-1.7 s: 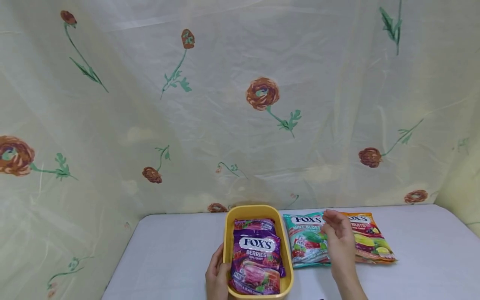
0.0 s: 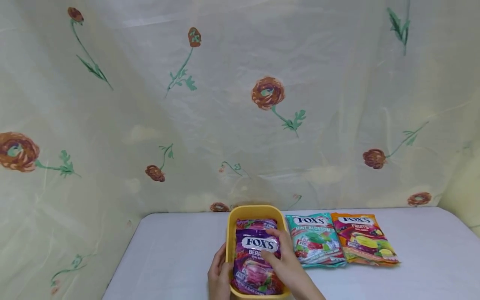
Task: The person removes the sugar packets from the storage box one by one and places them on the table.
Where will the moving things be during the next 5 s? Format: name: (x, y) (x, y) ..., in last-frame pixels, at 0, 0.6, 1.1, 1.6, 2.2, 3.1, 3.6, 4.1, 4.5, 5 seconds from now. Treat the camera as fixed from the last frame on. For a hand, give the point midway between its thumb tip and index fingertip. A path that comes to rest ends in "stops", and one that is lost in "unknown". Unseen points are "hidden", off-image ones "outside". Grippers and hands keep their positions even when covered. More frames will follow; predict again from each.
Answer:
purple Fox's Berries candy packet: (257, 262) (256, 261) (255, 261) (252, 262) (250, 259) (250, 250) (250, 250) (257, 244) (267, 242) (273, 244)
right hand: (272, 233) (274, 226) (273, 230) (262, 245) (261, 242) (267, 233) (269, 231) (280, 226) (290, 224) (295, 226)

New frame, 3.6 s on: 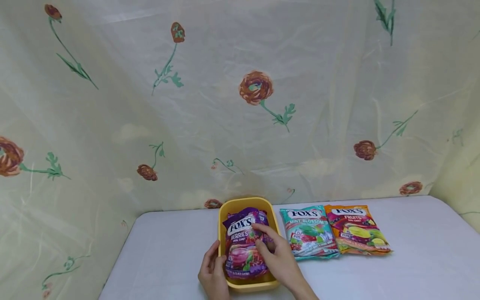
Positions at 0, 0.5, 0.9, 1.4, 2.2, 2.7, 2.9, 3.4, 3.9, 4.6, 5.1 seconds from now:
purple Fox's Berries candy packet: (245, 245) (252, 239) (262, 237) (267, 238) (280, 241) (285, 243) (286, 244) (291, 246) (299, 249) (306, 252) (310, 253)
right hand: (262, 226) (273, 221) (283, 219) (288, 220) (301, 223) (305, 225) (307, 226) (312, 228) (319, 230) (327, 233) (332, 235)

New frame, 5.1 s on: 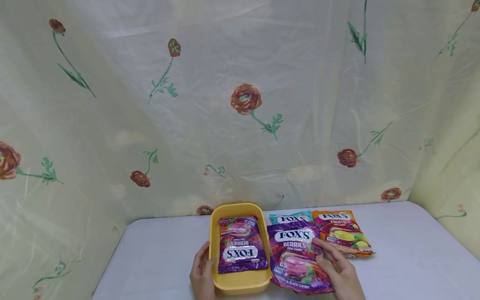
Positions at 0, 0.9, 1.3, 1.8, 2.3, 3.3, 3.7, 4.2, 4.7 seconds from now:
purple Fox's Berries candy packet: (299, 256) (308, 268) (311, 275) (309, 282) stops
right hand: (318, 238) (326, 248) (328, 255) (329, 264) (328, 266) (333, 267) (344, 260) (340, 257) (324, 242)

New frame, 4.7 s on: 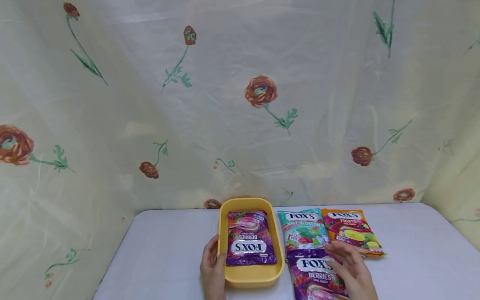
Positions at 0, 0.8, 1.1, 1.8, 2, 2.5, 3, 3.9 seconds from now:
right hand: (334, 241) (294, 234) (280, 233) (262, 229) (262, 228) (258, 228) (260, 226) (259, 224)

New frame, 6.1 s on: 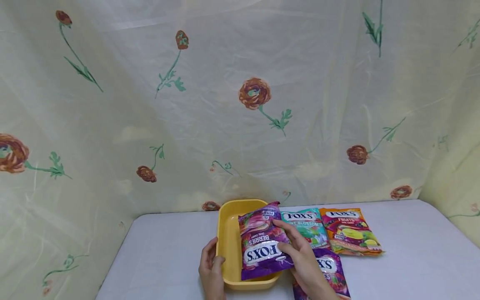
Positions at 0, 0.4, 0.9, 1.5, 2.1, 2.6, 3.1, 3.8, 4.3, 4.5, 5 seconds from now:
purple Fox's Berries candy packet: (264, 242) (272, 243) (285, 246) (297, 250) (313, 256) (328, 264) (339, 268) (353, 276) (363, 282) (363, 283) (367, 284)
right hand: (283, 225) (292, 227) (305, 229) (317, 233) (332, 236) (346, 244) (357, 247) (371, 257) (381, 266) (383, 268) (381, 271)

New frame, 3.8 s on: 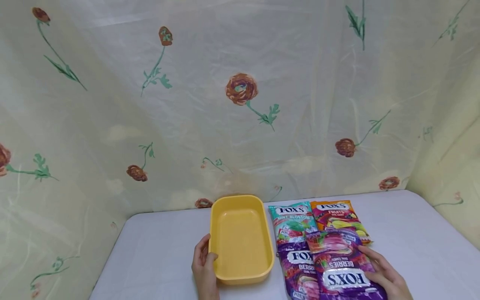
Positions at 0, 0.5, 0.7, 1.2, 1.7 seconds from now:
purple Fox's Berries candy packet: (343, 267) (353, 272) (353, 273) (357, 274) (357, 273)
right hand: (360, 248) (370, 256) (372, 257) (370, 260) (375, 257)

